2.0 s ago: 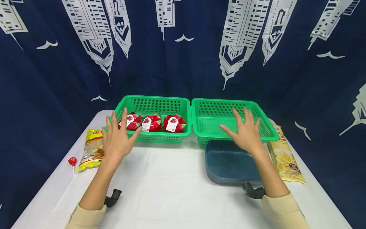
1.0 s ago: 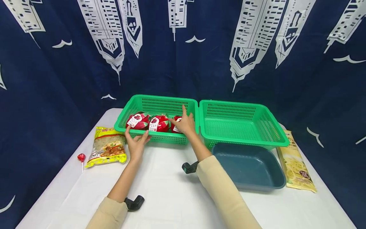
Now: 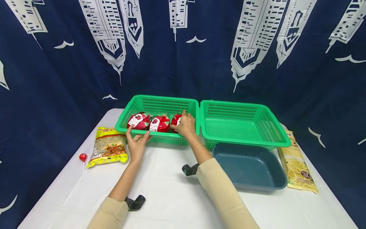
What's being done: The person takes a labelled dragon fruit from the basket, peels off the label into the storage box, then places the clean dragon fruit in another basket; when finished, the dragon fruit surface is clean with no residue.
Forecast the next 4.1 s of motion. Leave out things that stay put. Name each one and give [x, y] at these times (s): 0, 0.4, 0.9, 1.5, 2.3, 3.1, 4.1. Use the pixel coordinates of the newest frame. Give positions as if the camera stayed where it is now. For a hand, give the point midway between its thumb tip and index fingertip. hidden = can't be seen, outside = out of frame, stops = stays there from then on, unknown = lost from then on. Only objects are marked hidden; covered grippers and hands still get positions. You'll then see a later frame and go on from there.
red dragon fruit: [178, 122] [179, 116] [180, 146] [176, 172] [172, 169] [173, 165] [176, 163]
white fruit label: [179, 121] [184, 114] [190, 152] [183, 173] [178, 172] [181, 165] [184, 163]
left hand: [144, 128] [145, 128] [145, 128] [146, 128] [148, 129] [148, 128] [183, 161]
right hand: [181, 117] [183, 108] [181, 141] [175, 169] [177, 165] [185, 165] [193, 157]

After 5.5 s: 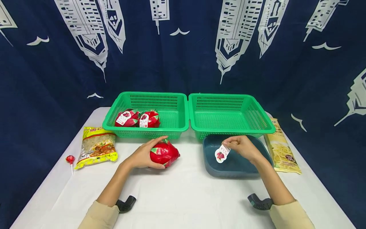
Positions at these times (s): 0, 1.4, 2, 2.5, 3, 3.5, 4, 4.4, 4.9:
red dragon fruit: [164, 154] [163, 155] [163, 160] [213, 110] [236, 97] [232, 110] [233, 114] [230, 116] [230, 116]
white fruit label: [222, 153] [217, 158] stops
left hand: [170, 151] [169, 152] [164, 154] [212, 107] [239, 94] [237, 106] [234, 111] [229, 106] [159, 111]
right hand: [227, 144] [220, 158] [263, 113] [270, 125] [271, 126] unknown

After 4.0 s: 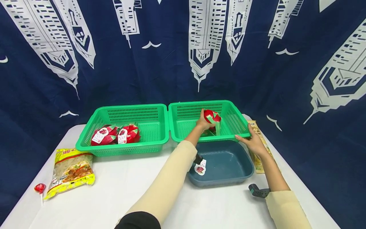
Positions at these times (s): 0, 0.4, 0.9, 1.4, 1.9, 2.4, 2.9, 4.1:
red dragon fruit: [129, 134] [129, 134] [129, 134] [129, 134] [129, 134] [126, 133] [132, 121] [143, 186]
white fruit label: [122, 136] [122, 136] [122, 136] [122, 136] [122, 136] [121, 134] [129, 124] [148, 189]
left hand: [213, 116] [206, 112] [134, 123] [104, 139] [109, 142] stops

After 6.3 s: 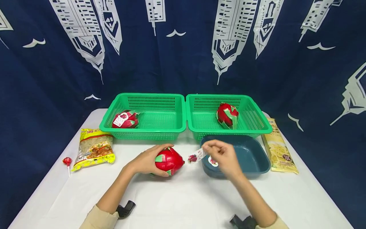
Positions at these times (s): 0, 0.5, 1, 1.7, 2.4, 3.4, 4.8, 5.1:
red dragon fruit: [169, 161] [170, 159] [169, 159] [168, 160] [173, 147] [210, 109] [205, 116] [205, 116]
white fruit label: [197, 156] [226, 159] stops
left hand: [175, 160] [176, 158] [175, 158] [172, 157] [170, 145] [214, 106] [122, 119] [122, 127]
right hand: [207, 149] [231, 153] [228, 155] [229, 158] [263, 116] [266, 124] [255, 121] [200, 113]

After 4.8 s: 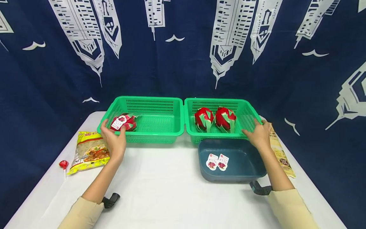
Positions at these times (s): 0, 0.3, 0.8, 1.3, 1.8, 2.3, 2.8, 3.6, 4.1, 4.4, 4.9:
red dragon fruit: [124, 123] [124, 123] [124, 123] [124, 123] [121, 123] [129, 116] [162, 133] [166, 177] [166, 172] [164, 170] [165, 166]
white fruit label: [119, 122] [119, 122] [119, 122] [119, 122] [118, 123] [126, 116] [165, 139] [167, 177] [168, 171] [169, 169] [170, 159]
left hand: [121, 122] [121, 130] [122, 131] [123, 131] [122, 131] [123, 131] [123, 131] [123, 131] [123, 131] [124, 131] [134, 130]
right hand: [252, 124] [198, 116] [142, 106] [128, 112] [125, 119] [132, 111] [166, 131] [174, 167] [176, 166] [172, 167] [178, 166]

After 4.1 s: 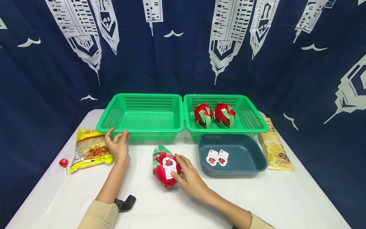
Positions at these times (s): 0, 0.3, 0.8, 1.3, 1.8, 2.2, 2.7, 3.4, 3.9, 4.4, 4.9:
red dragon fruit: [166, 169] [165, 167] [166, 163] [166, 162] [167, 159] [168, 156] stops
white fruit label: [169, 167] [170, 166] [170, 156] [170, 157] [171, 157] [171, 156] [171, 157] [173, 161] [232, 154] [235, 157] [234, 157]
left hand: [123, 129] [123, 129] [134, 128] [172, 156] stops
right hand: [176, 163] [173, 164] [179, 162] [179, 162] [180, 159] [182, 151] [182, 151] [184, 156] [236, 145] [236, 149] [235, 154]

